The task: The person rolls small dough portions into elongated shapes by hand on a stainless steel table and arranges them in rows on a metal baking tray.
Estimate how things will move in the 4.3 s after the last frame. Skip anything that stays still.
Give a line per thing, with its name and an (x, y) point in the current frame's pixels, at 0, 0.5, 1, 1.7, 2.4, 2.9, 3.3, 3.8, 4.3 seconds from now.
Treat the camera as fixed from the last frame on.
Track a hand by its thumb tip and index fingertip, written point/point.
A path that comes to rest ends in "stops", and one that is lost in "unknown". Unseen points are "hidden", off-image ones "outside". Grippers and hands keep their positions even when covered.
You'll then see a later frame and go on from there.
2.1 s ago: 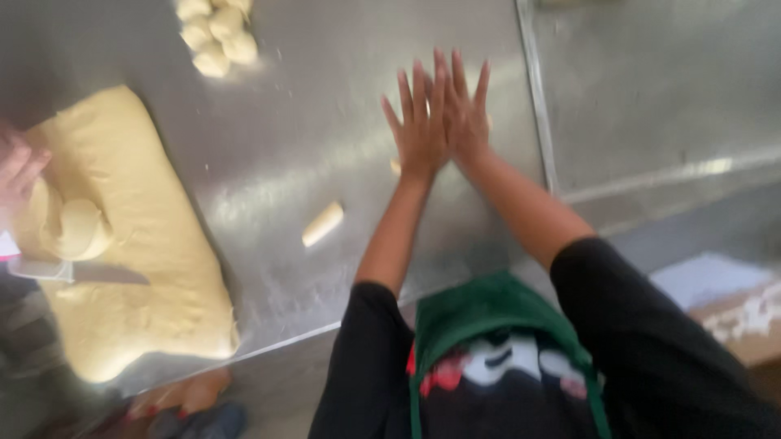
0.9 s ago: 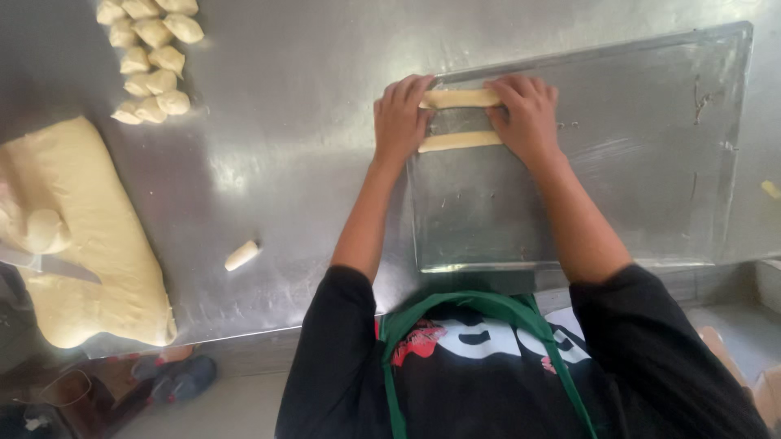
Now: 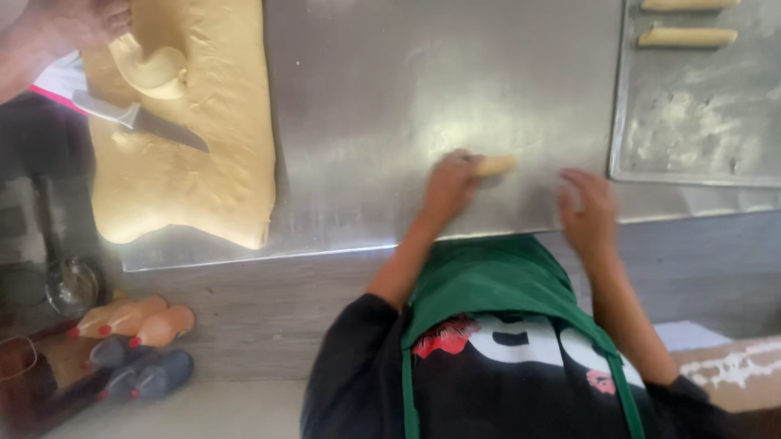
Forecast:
dough piece: (491, 165) (487, 82) (472, 81) (628, 143) (749, 47) stops
dough piece: hidden hidden hidden hidden hidden hidden (520, 126) (560, 122) (559, 123)
dough piece: hidden hidden hidden hidden outside outside (459, 97) (392, 144) (391, 148)
left hand: (471, 180)/(478, 162) (445, 158)/(435, 137) (479, 72)/(455, 37) (544, 170)/(549, 147) outside outside (453, 123)/(447, 109) (412, 140)/(377, 119) (422, 125)/(404, 98)
right hand: (567, 194)/(567, 179) (463, 92)/(482, 61) (458, 73)/(465, 42) (633, 158)/(640, 135) (705, 162)/(685, 163) (627, 172)/(624, 160) (512, 131)/(524, 101) (560, 90)/(604, 41) (530, 90)/(538, 59)

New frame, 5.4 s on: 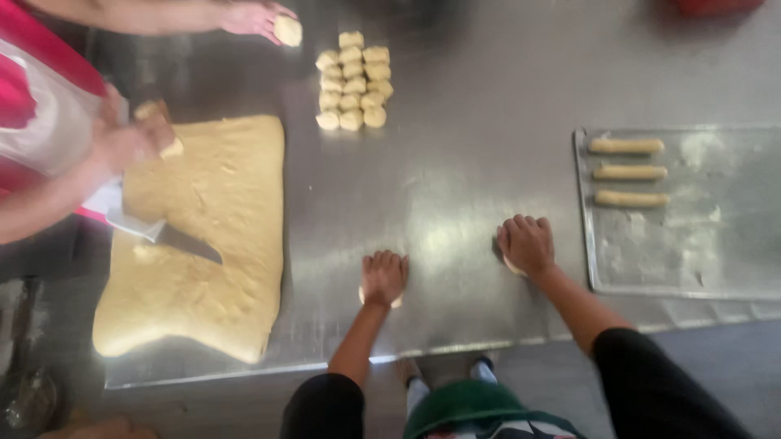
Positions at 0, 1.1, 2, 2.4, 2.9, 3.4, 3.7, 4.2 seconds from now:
dough piece: (517, 260) (528, 243) (518, 258) (545, 305) (650, 262) (548, 221) stops
dough piece: (381, 296) (383, 301) (411, 279) (411, 279) (411, 279) (398, 272) (505, 288) (479, 277)
left hand: (406, 265)/(394, 268) (417, 279)/(389, 253) (530, 269)/(518, 233) (527, 357)/(521, 315) (572, 286)/(570, 267) (394, 285)/(384, 259) (484, 302)/(485, 281) (462, 331)/(453, 305)
right hand: (510, 231)/(518, 234) (500, 235)/(521, 204) (500, 264)/(501, 237) (532, 346)/(537, 314) (649, 290)/(651, 271) (673, 288)/(682, 274) (536, 319)/(534, 295) (458, 293)/(461, 264)

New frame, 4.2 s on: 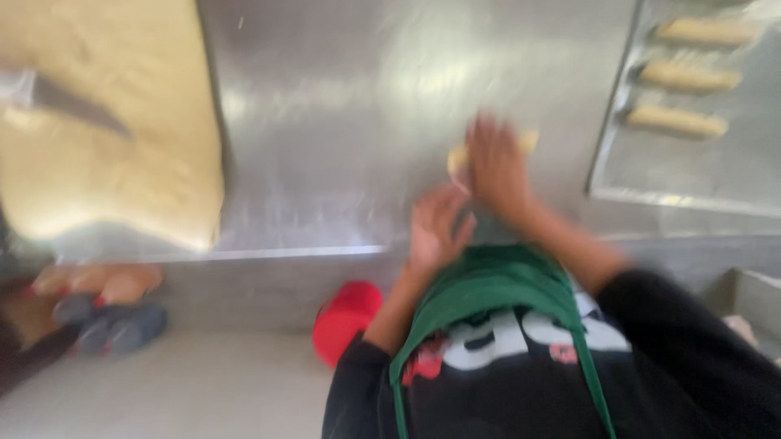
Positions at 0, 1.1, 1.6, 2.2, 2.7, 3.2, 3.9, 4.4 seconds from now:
dough piece: (492, 150) (553, 175) (635, 110) stops
dough piece: hidden hidden hidden outside (482, 101) (482, 115) (477, 108) (480, 122)
dough piece: hidden hidden hidden (331, 113) (312, 127) (316, 137) (313, 138) (312, 145)
left hand: (465, 216)/(458, 189) (514, 191)/(521, 169) (400, 80)/(388, 51) (350, 113)/(325, 96) (321, 109)/(290, 78) (360, 109)/(335, 72) (346, 116)/(319, 83) (332, 84)/(320, 96)
right hand: (462, 166)/(469, 129) (593, 185)/(600, 163) (637, 164)/(646, 151) outside (486, 102)/(485, 75) (440, 101)/(450, 59) (451, 83)/(470, 57) (470, 84)/(477, 91)

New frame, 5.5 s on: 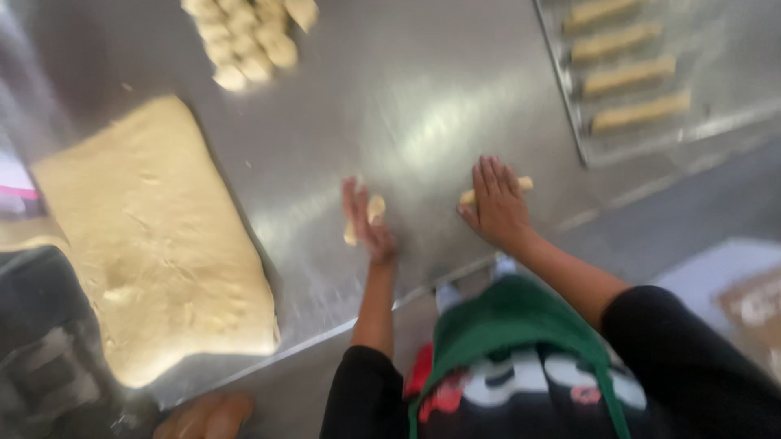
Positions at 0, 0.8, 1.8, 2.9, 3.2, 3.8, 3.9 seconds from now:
dough piece: (497, 190) (477, 228) (723, 100) stops
dough piece: (364, 219) (334, 228) (367, 186) (467, 165) (534, 146) outside outside
left hand: (387, 216)/(374, 184) (458, 258)/(447, 232) (364, 193)/(350, 169) (480, 155)/(458, 121) (506, 159)/(488, 124) (583, 150)/(585, 128) (643, 121)/(649, 99)
right hand: (463, 198)/(475, 161) (501, 242)/(490, 221) (756, 190)/(777, 170) (448, 169)/(442, 134) (497, 154)/(504, 117) (700, 122)/(704, 105) (769, 100)/(780, 82)

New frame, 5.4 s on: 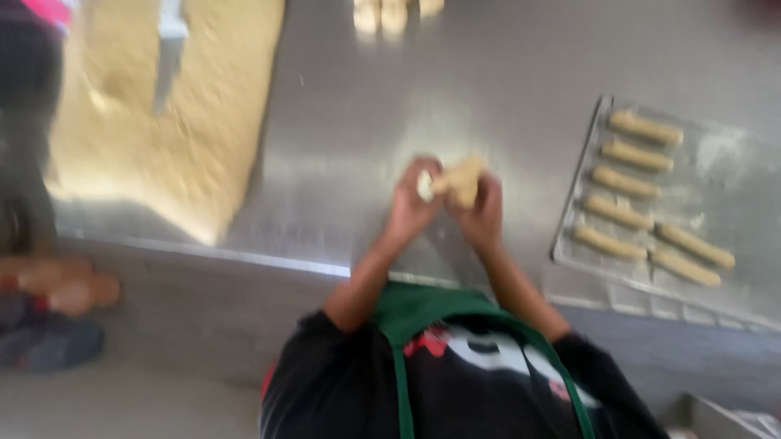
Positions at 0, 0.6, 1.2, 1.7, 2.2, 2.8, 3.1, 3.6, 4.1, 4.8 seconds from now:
dough piece: (464, 180) (511, 224) (501, 233) (508, 230) (507, 215) (493, 253) (516, 230) (525, 228) (521, 219) (500, 253)
dough piece: (427, 184) (359, 198) (358, 216) (360, 214) (379, 196) (355, 246) (364, 211) (376, 220) (406, 209) (425, 193)
left hand: (436, 176)/(424, 165) (377, 176)/(350, 146) (392, 176)/(377, 152) (388, 170)/(378, 149) (392, 213)/(384, 185) (386, 216)/(372, 226) (395, 213)/(379, 193) (411, 204)/(389, 174) (409, 222)/(407, 196) (512, 251)/(500, 218)
right hand: (453, 198)/(473, 169) (510, 195)/(539, 170) (479, 206)/(492, 182) (465, 183)/(480, 181) (499, 223)/(508, 206) (485, 223)/(495, 242) (498, 221)/(511, 209) (499, 207)/(521, 178) (499, 190)/(515, 163) (500, 241)/(516, 219)

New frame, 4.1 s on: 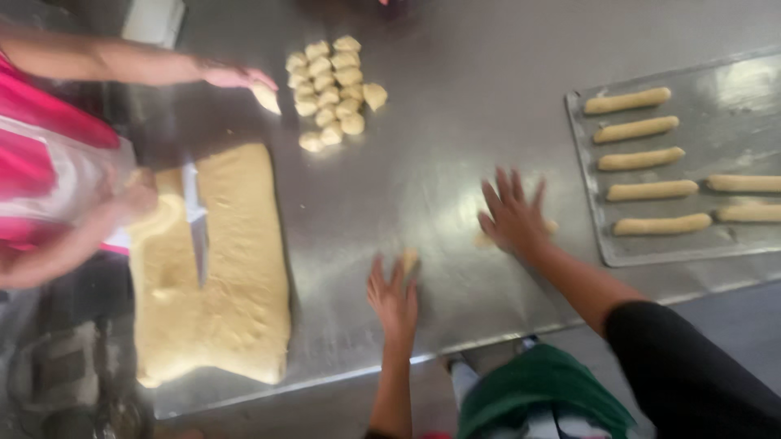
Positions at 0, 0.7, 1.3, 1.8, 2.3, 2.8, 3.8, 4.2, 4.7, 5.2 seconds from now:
dough piece: (744, 183) (744, 183) (744, 183) (725, 203) (695, 188) stops
dough piece: (517, 233) (516, 272) (698, 219) (685, 164) stops
dough piece: (404, 268) (415, 247) (415, 247) (415, 247) (405, 237) (479, 257) (467, 253) (536, 263) (702, 148) (632, 115)
dough piece: hidden hidden hidden hidden hidden hidden (310, 153) (310, 153) (310, 153) (295, 143)
left hand: (412, 278)/(400, 257) (525, 266)/(500, 238) (639, 240)/(643, 219) (659, 229)/(665, 209) (458, 226)/(425, 206) (473, 272)/(459, 242) (487, 271)/(458, 243) (507, 283)/(505, 268) (622, 174)/(627, 161) (313, 164)/(293, 145)
right hand: (483, 216)/(486, 186) (510, 260)/(515, 233) (724, 223)/(732, 214) (729, 227)/(729, 212) outside (475, 274)/(472, 248) (471, 268)/(464, 235) (553, 263)/(545, 255) (712, 169)/(719, 152) (461, 280)/(453, 272)

